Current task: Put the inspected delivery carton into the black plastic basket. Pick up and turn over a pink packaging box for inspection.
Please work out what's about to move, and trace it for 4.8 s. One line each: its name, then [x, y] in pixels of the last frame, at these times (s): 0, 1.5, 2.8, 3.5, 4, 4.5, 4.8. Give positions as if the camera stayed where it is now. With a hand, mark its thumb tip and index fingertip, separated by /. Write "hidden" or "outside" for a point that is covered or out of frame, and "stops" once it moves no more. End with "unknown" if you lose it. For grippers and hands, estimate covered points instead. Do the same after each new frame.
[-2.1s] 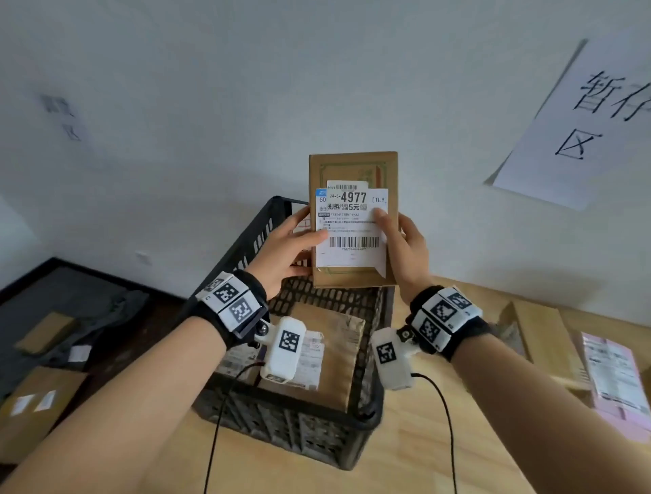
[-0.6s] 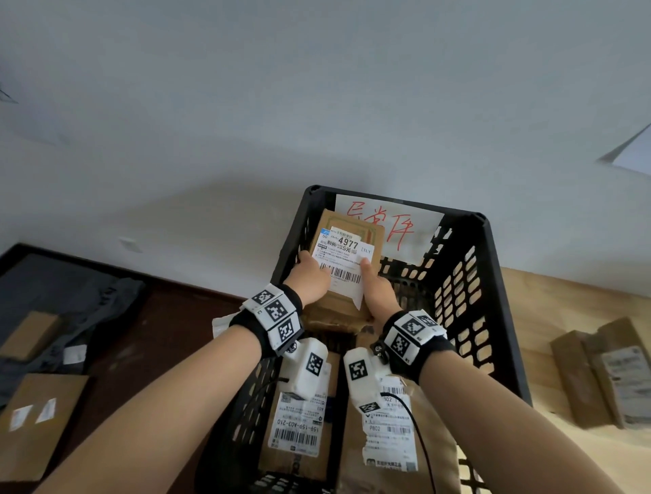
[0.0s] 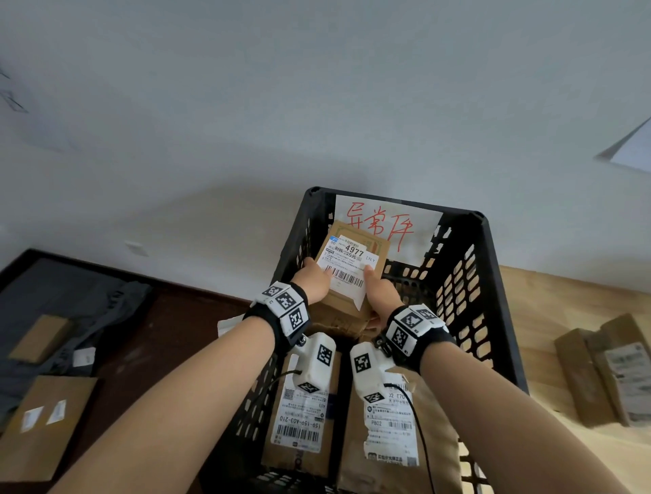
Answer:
flat brown carton with 4977 label: [348, 267] [337, 301] [353, 307] stops
left hand: [327, 266]/[314, 265] [324, 309]/[316, 304] outside outside outside outside outside
right hand: [366, 262]/[356, 288] [378, 297]/[376, 311] outside outside outside outside outside

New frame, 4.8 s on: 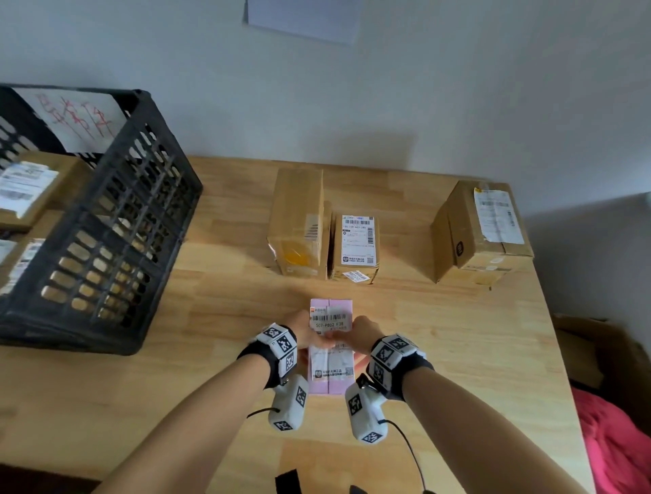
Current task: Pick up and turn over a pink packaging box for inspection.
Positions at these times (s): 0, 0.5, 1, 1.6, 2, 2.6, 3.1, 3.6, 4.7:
pink packaging box: [331, 345] [330, 345] [331, 346] [331, 346] [331, 331] [327, 338] [326, 337] [318, 346] [317, 352]
left hand: [334, 346]/[329, 335] [335, 347]/[328, 337] [333, 376]/[317, 351] [330, 374]/[326, 356] [308, 293]/[313, 314] [325, 336]/[319, 324] [323, 335]/[319, 324] [302, 313]/[302, 322] [314, 354]/[304, 341]
right hand: [326, 333]/[342, 337] [322, 339]/[339, 338] [327, 315]/[340, 329] [328, 317]/[342, 332] [349, 284]/[341, 307] [328, 329]/[340, 330] [328, 333]/[339, 330] [335, 306]/[335, 335] [323, 348]/[337, 335]

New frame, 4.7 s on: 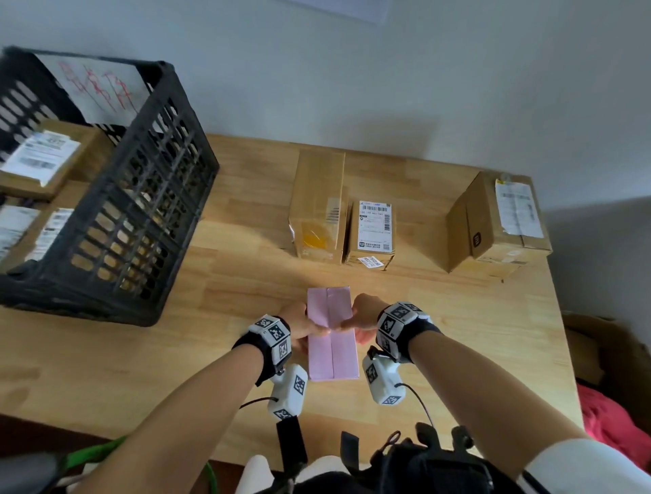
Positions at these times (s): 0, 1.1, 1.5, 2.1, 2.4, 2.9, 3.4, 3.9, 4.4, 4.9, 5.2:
pink packaging box: [332, 333] [328, 312] [329, 309] [329, 303] [333, 306] [325, 313] [368, 312] [355, 339] [348, 336] stops
left hand: [329, 334]/[318, 322] [324, 307]/[317, 299] [324, 296]/[319, 294] [322, 289]/[320, 287] [330, 289]/[318, 305] [335, 286]/[320, 305] [344, 286]/[331, 297] [335, 330]/[320, 339] [333, 344]/[309, 327] stops
right hand: [337, 329]/[350, 318] [329, 300]/[341, 314] [332, 292]/[346, 308] [333, 286]/[349, 300] [340, 288]/[353, 304] [386, 302]/[388, 307] [405, 314]/[400, 307] [375, 321]/[381, 334] [366, 342]/[387, 339] [367, 339]/[390, 327] [364, 342]/[388, 325]

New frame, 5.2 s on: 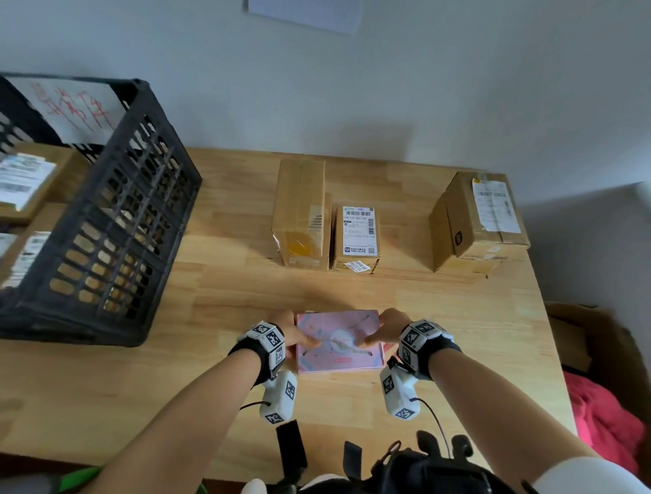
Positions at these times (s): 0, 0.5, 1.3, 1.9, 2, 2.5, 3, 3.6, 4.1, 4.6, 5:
pink packaging box: [340, 341] [334, 324] [329, 356] [330, 359] [329, 360] [341, 352] [389, 325] [409, 296] [411, 280] [416, 255] [420, 242]
left hand: [322, 352]/[301, 333] [305, 288]/[307, 305] [316, 354]/[297, 350] [315, 357]/[286, 341] [315, 356]/[285, 338] [322, 337]/[293, 336] [384, 339]/[371, 338] [399, 308]/[394, 314] [409, 289]/[399, 299] [418, 264]/[407, 276] [429, 249]/[406, 265]
right hand: [354, 346]/[378, 327] [367, 309]/[368, 320] [349, 346]/[369, 358] [339, 356]/[369, 346] [340, 353]/[371, 340] [370, 347]/[376, 350] [432, 302]/[416, 298] [421, 310]/[426, 324] [425, 290]/[426, 305] [429, 260]/[427, 279] [429, 254]/[434, 282]

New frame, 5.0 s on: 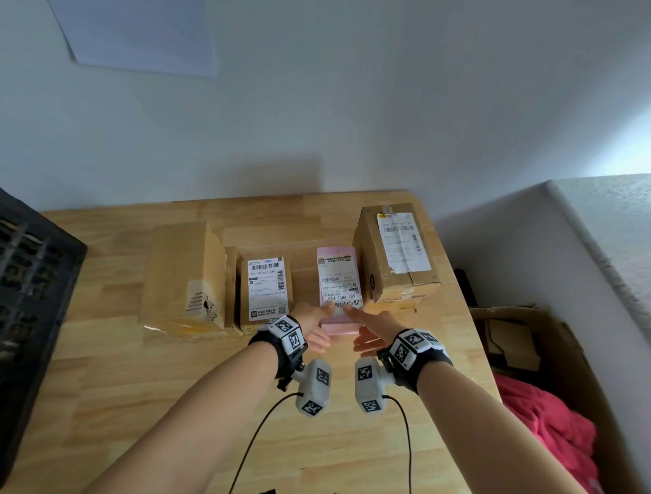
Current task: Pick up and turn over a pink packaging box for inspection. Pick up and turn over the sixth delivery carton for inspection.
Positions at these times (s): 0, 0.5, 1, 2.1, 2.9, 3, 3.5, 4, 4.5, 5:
pink packaging box: [339, 286] [342, 279] [345, 274] stops
small brown carton with white label: [267, 292] [267, 292] [267, 292] [277, 304] [278, 396] [276, 396] [279, 398] [278, 399] [279, 395] [267, 387]
left hand: [339, 303]/[322, 319] [340, 291]/[325, 308] [327, 296]/[319, 309] [269, 339]/[265, 329] [252, 414]/[229, 401] [257, 409]/[236, 398] [269, 411]/[257, 400] [268, 409]/[262, 402] [259, 404]/[252, 405] [244, 398]/[235, 393]
right hand: [342, 307]/[356, 333] [347, 294]/[346, 328] [340, 300]/[335, 325] [276, 344]/[290, 335] [274, 405]/[292, 404] [272, 405]/[286, 400] [266, 411]/[291, 400] [269, 409]/[287, 401] [273, 413]/[289, 401] [273, 379]/[276, 398]

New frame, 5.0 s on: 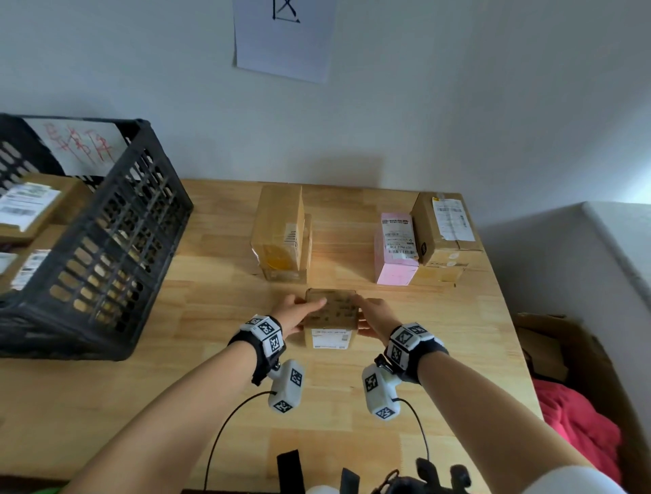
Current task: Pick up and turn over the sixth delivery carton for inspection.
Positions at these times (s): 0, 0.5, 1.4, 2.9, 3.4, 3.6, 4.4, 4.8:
small brown carton with white label: [331, 319] [330, 328] [327, 320] [326, 341] [330, 324] [331, 332] [333, 333] [323, 333]
left hand: [327, 303]/[315, 306] [328, 319]/[315, 316] [307, 288]/[309, 302] [317, 343]/[306, 344] [317, 295]/[305, 308] [324, 323]/[303, 323] [322, 326]/[315, 319] [311, 293]/[304, 305]
right hand: [347, 296]/[347, 313] [337, 315]/[349, 327] [346, 288]/[345, 305] [333, 339]/[345, 341] [337, 297]/[341, 316] [336, 317]/[352, 325] [335, 316]/[345, 340] [333, 298]/[331, 318]

